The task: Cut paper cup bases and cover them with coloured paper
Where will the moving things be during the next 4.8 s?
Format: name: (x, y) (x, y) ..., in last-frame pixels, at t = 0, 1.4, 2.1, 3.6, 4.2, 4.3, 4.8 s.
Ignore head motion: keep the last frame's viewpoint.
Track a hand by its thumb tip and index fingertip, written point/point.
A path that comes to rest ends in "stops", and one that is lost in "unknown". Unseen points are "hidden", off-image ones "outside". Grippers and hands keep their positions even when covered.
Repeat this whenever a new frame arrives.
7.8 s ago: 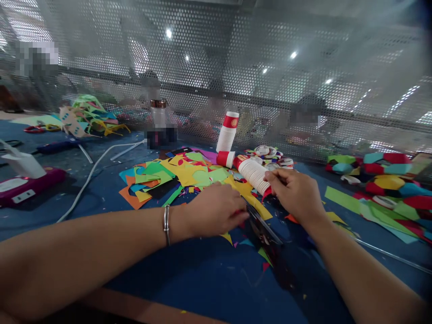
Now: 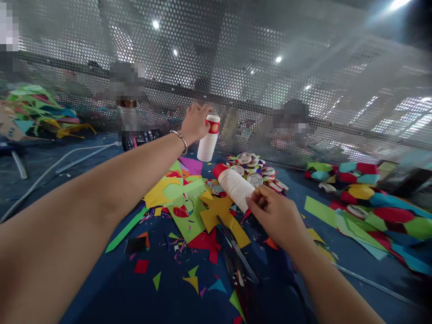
red and white paper cup: (212, 125) (208, 93) (195, 218) (171, 216) (160, 208) (159, 207) (164, 217)
dark-handled scissors: (237, 267) (237, 267) (237, 267) (248, 273) (218, 219) (214, 217) (214, 220)
left hand: (209, 126)/(214, 114) (199, 83)/(199, 82) (184, 198)/(193, 196) (165, 207)/(176, 200) (160, 216)/(169, 192) (162, 213)/(167, 189) (170, 214)/(177, 203)
right hand: (248, 200)/(254, 205) (249, 202)/(255, 207) (225, 212)/(227, 222) (256, 294)/(259, 303) (207, 217)/(208, 223) (201, 215)/(203, 220) (204, 216)/(202, 215)

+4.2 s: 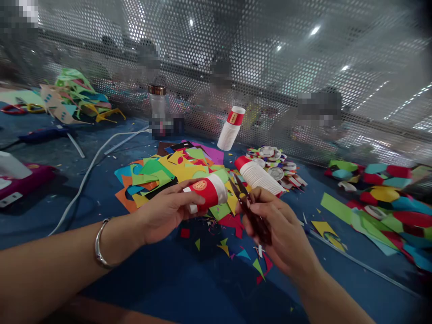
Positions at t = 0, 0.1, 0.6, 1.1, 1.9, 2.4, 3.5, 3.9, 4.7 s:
red and white paper cup: (207, 193) (205, 192) (213, 200) (207, 191) (206, 188) (222, 199) (217, 187) (217, 188) (226, 191)
dark-handled scissors: (247, 205) (243, 203) (243, 205) (232, 211) (234, 210) (251, 207) (225, 217) (224, 217) (229, 216)
left hand: (208, 199)/(207, 180) (208, 197)/(206, 177) (218, 198)/(217, 190) (214, 191)/(211, 181) (216, 195)/(205, 179) (226, 211)/(224, 188) (219, 201)/(206, 183) (214, 204)/(207, 183) (220, 208)/(210, 184)
right hand: (247, 204)/(248, 208) (241, 202)/(242, 206) (244, 202)/(239, 201) (235, 208)/(232, 222) (236, 207)/(233, 218) (239, 206)/(236, 206) (228, 213)/(226, 230) (229, 214)/(223, 230) (234, 203)/(223, 223)

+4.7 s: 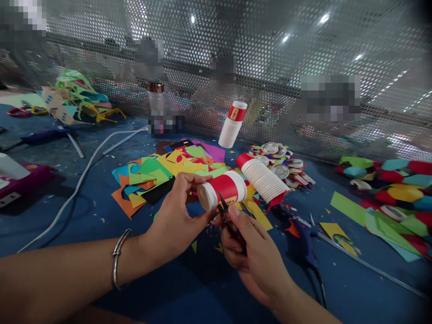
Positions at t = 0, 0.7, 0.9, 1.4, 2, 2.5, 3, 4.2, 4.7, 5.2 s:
red and white paper cup: (223, 191) (227, 195) (228, 191) (228, 191) (230, 192) (230, 192) (229, 191) (231, 193) stops
left hand: (216, 209)/(206, 184) (214, 220)/(213, 194) (221, 213)/(218, 186) (219, 204)/(229, 193) (221, 206)/(232, 186) (217, 198)/(224, 186) (218, 200)/(224, 182) (221, 209)/(218, 179) (220, 205)/(218, 179) (222, 212)/(219, 183)
right hand: (230, 204)/(219, 226) (231, 210)/(224, 230) (230, 209)/(226, 225) (228, 209)/(227, 229) (229, 212)/(232, 235) (230, 211)/(228, 233) (230, 213)/(230, 236) stops

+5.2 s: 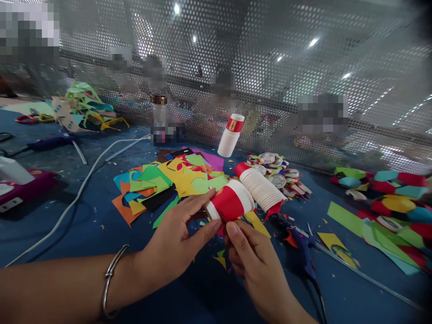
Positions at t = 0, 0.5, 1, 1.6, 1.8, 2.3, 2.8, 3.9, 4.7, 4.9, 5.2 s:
red and white paper cup: (229, 202) (230, 203) (227, 202) (229, 206) (231, 208) (222, 195) (223, 193) (228, 205) (233, 204) stops
left hand: (221, 220)/(219, 191) (216, 204)/(218, 194) (217, 213)/(223, 194) (222, 221)/(225, 209) (223, 223)/(220, 199) (215, 209)/(208, 189) (215, 210)/(208, 187) (221, 224)/(213, 208) (219, 205)/(218, 200) (220, 206)/(225, 213) (220, 213)/(227, 212)

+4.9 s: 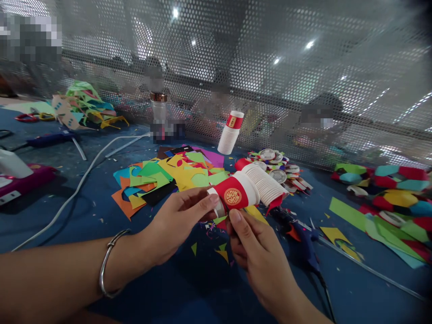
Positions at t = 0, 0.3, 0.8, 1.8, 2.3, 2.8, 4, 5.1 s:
white paper cup base: hidden hidden hidden hidden hidden hidden (214, 198) (218, 209)
left hand: (222, 194)/(227, 201) (222, 201)/(228, 201) (225, 208)/(223, 186) (226, 205)/(227, 181) (224, 209)/(221, 179) (225, 210)/(221, 183) (226, 209)/(219, 190) (223, 220)/(213, 200)

